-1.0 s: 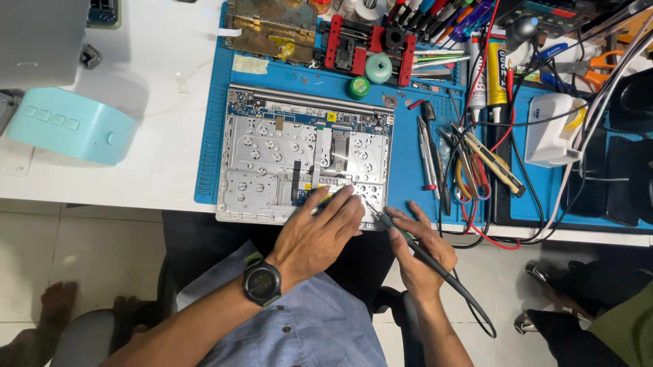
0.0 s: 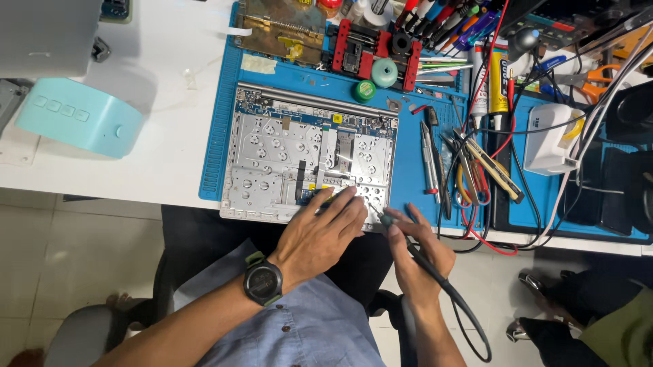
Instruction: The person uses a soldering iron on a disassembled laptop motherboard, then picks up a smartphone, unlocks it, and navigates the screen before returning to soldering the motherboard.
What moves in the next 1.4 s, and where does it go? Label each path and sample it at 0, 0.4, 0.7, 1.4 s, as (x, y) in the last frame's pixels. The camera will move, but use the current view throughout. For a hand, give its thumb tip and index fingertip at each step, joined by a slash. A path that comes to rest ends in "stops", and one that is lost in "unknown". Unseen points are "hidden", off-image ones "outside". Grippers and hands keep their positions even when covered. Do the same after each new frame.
right hand: (392, 232)/(392, 236) (395, 238)/(397, 235) (411, 227)/(405, 233) (408, 230)/(402, 236)

